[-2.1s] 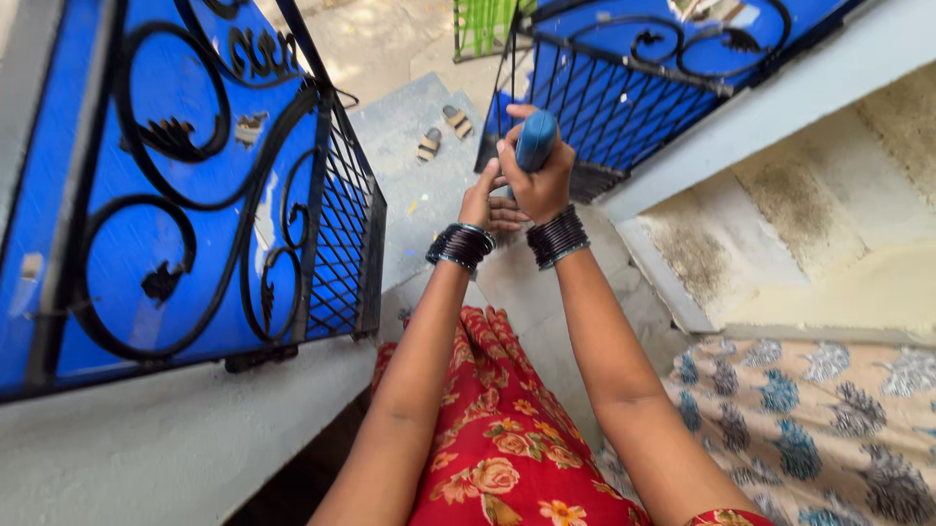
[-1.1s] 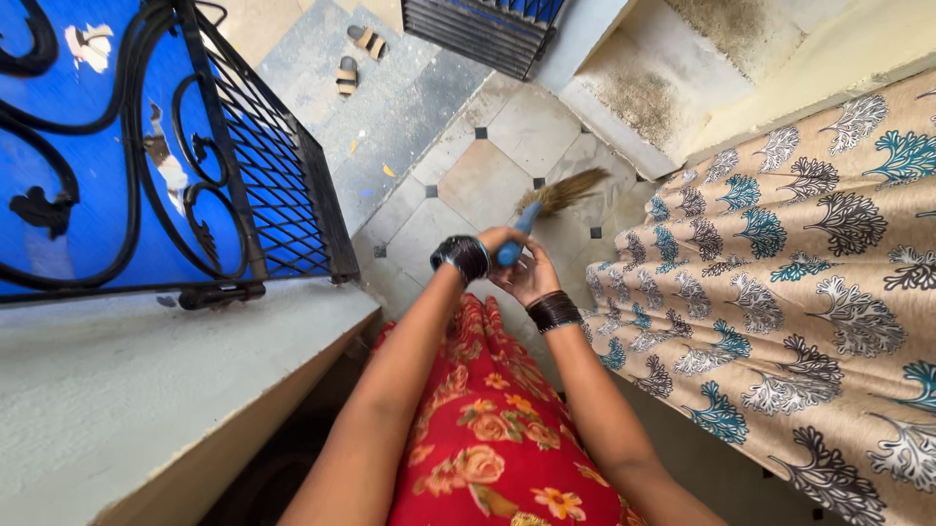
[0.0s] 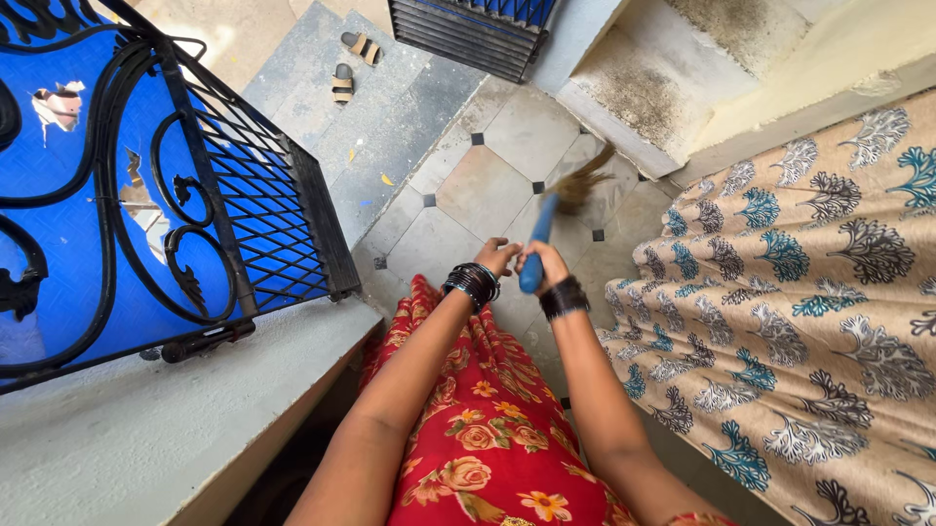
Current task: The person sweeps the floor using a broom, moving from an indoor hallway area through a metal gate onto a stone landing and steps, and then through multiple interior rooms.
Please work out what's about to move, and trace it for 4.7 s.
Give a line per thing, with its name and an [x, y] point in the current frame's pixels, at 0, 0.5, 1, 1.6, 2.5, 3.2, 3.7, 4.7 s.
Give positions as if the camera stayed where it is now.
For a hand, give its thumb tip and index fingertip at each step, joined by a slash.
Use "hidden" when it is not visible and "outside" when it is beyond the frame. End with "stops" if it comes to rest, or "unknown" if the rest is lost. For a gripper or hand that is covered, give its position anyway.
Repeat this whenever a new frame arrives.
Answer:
grass broom with blue handle: [550, 205] [489, 156] [451, 198] [547, 293] [543, 307] [492, 308] [481, 410] [497, 259]
left hand: [522, 243]/[505, 240] [487, 226]/[479, 227] [464, 245]/[458, 246] [493, 290]/[492, 286] [506, 314]/[498, 307] [472, 354]/[470, 348] [448, 395]/[447, 386] [533, 295]/[520, 293]
right hand: [521, 246]/[519, 244] [511, 247]/[514, 230] [474, 267]/[468, 259] [517, 339]/[520, 341] [518, 370]/[515, 369] [536, 386]/[535, 391] [463, 441]/[461, 439] [578, 288]/[576, 287]

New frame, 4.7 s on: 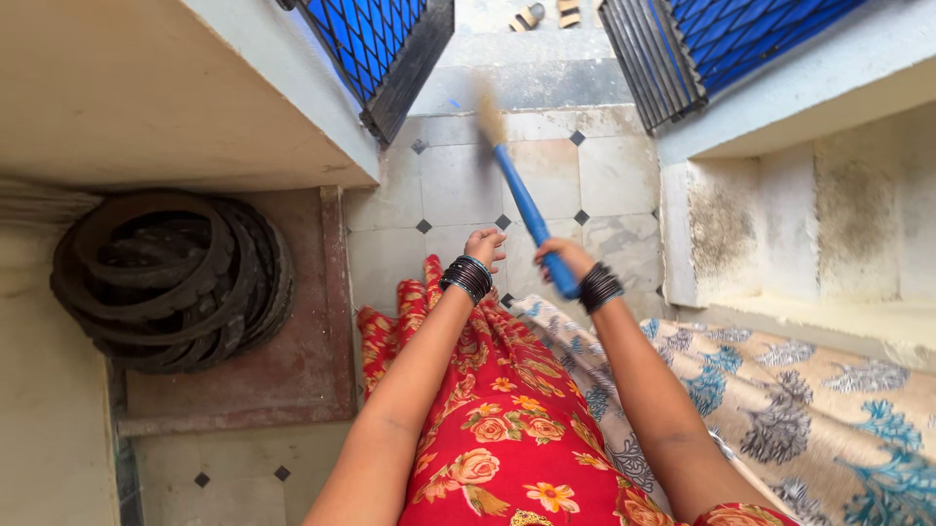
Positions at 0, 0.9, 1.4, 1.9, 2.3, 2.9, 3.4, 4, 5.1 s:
grass broom with blue handle: [507, 168] [552, 246] [516, 390] [566, 209] [572, 256] [560, 259] [581, 234] [573, 362] [658, 158]
left hand: [503, 234]/[495, 230] [536, 300]/[525, 291] [527, 325]/[500, 345] [586, 269]/[563, 271] [563, 289]/[548, 288] [578, 288]/[568, 281] [576, 281]/[560, 278] [580, 321]/[566, 323] [633, 217]/[625, 215]
right hand: [541, 250]/[539, 253] [577, 364]/[569, 343] [622, 352]/[600, 368] [634, 258]/[627, 258] [672, 320]/[644, 325] [626, 274]/[613, 284] [659, 308]/[638, 303] [642, 320]/[632, 337] [743, 193]/[712, 198]

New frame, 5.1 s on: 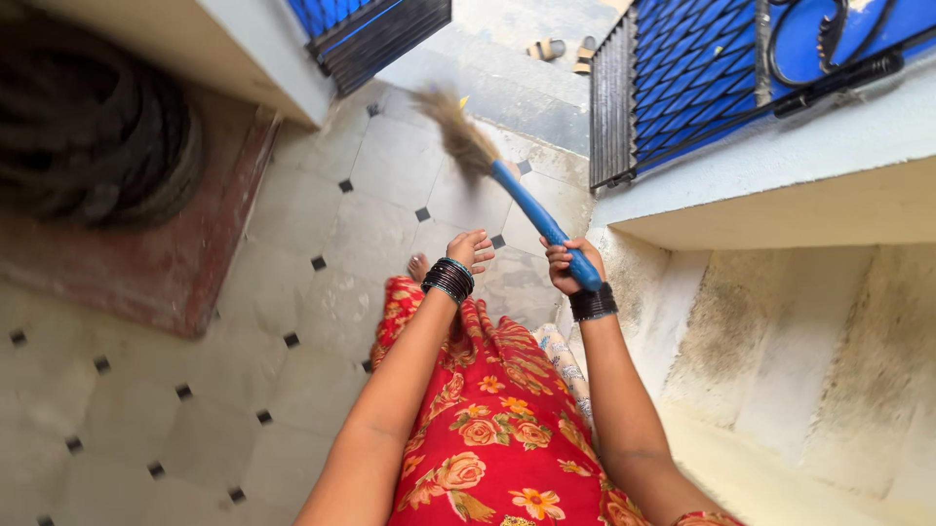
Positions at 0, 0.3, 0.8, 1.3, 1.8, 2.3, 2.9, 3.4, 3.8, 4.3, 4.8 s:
grass broom with blue handle: [505, 177] [527, 121] [553, 102] [526, 62] outside outside outside [495, 2] [420, 8] [517, 1] outside
left hand: [482, 232]/[484, 230] [471, 180]/[476, 180] [468, 126]/[474, 131] [461, 44]/[465, 51] [457, 22]/[459, 31] outside/[436, 10] outside [430, 0]/[432, 10] [435, 4]/[435, 15] [426, 8]/[425, 17] outside/[430, 8]
right hand: [567, 242]/[543, 237] [508, 202]/[505, 202] [536, 155]/[534, 157] [482, 72]/[486, 82] [541, 4]/[530, 16] [517, 57]/[525, 56] [492, 32]/[501, 33] [480, 55]/[486, 64] [481, 39]/[478, 54] [482, 27]/[485, 38] [487, 34]/[479, 39]

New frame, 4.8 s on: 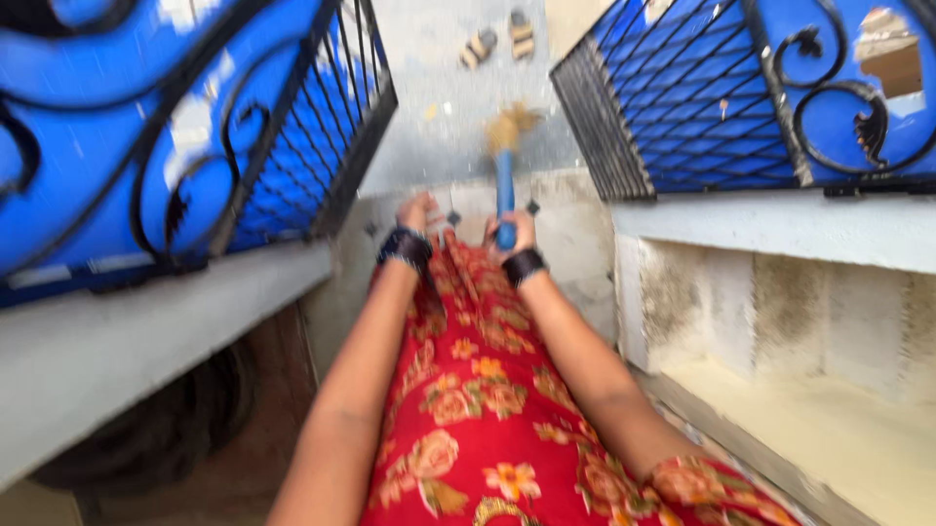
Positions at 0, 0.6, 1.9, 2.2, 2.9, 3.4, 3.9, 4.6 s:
grass broom with blue handle: [505, 165] [547, 169] [487, 174] [446, 155] [454, 182] [442, 210] [463, 211] [457, 165]
left hand: [431, 198]/[428, 193] [439, 208]/[439, 204] [436, 200]/[430, 196] [434, 199]/[429, 195] [445, 209]/[439, 208] [442, 216]/[437, 212] [490, 242]/[486, 237] [481, 174]/[474, 172]
right hand: [506, 211]/[499, 217] [534, 221]/[523, 220] [452, 200]/[451, 205] [504, 229]/[494, 234] [562, 233]/[547, 204] [533, 237]/[525, 214] [553, 239]/[540, 214] [531, 172]/[521, 153]

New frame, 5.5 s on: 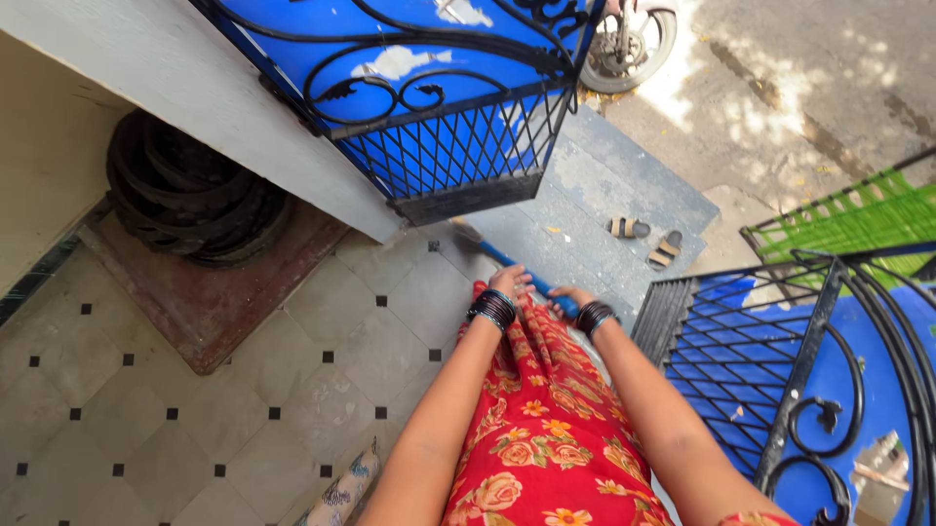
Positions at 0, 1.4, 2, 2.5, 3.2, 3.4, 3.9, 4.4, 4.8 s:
grass broom with blue handle: [494, 253] [641, 261] [594, 191] [668, 228] [587, 187] [595, 207] [611, 203] [577, 192] [576, 145]
left hand: [521, 265]/[524, 264] [580, 251]/[579, 250] [581, 228]/[579, 229] [574, 217]/[573, 219] [561, 202]/[560, 204] [561, 204]/[559, 206] [586, 222]/[581, 224] [592, 215]/[587, 211] [591, 186]/[582, 183]
right hand: [544, 289]/[543, 293] [643, 254]/[636, 259] [629, 265]/[638, 262] [648, 229]/[645, 237] [618, 258]/[634, 252] [615, 236]/[629, 242] [631, 249]/[645, 247] [622, 233]/[628, 228] [614, 210]/[614, 204]

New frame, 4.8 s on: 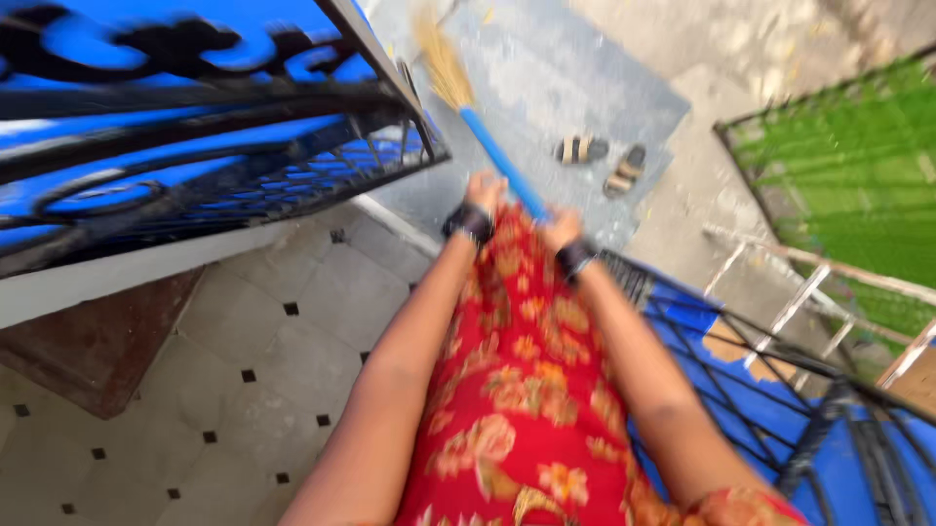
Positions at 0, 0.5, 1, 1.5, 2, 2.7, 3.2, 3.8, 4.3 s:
grass broom with blue handle: [475, 126] [468, 133] [494, 153] [494, 174] [552, 148] [641, 195] [637, 211] [654, 218] [703, 231]
left hand: [501, 187]/[491, 176] [489, 163]/[474, 153] [556, 173]/[549, 186] [553, 179]/[553, 187] [576, 187]/[573, 189] [597, 236]/[588, 242] [648, 216]/[649, 225] [621, 223]/[625, 220] [665, 204]/[685, 220]
right hand: [533, 222]/[534, 210] [515, 200]/[521, 183] [544, 191]/[537, 197] [558, 183]/[554, 205] [559, 171]/[550, 161] [600, 207]/[589, 214] [638, 224]/[627, 216] [644, 236]/[633, 233] [673, 217]/[667, 213]

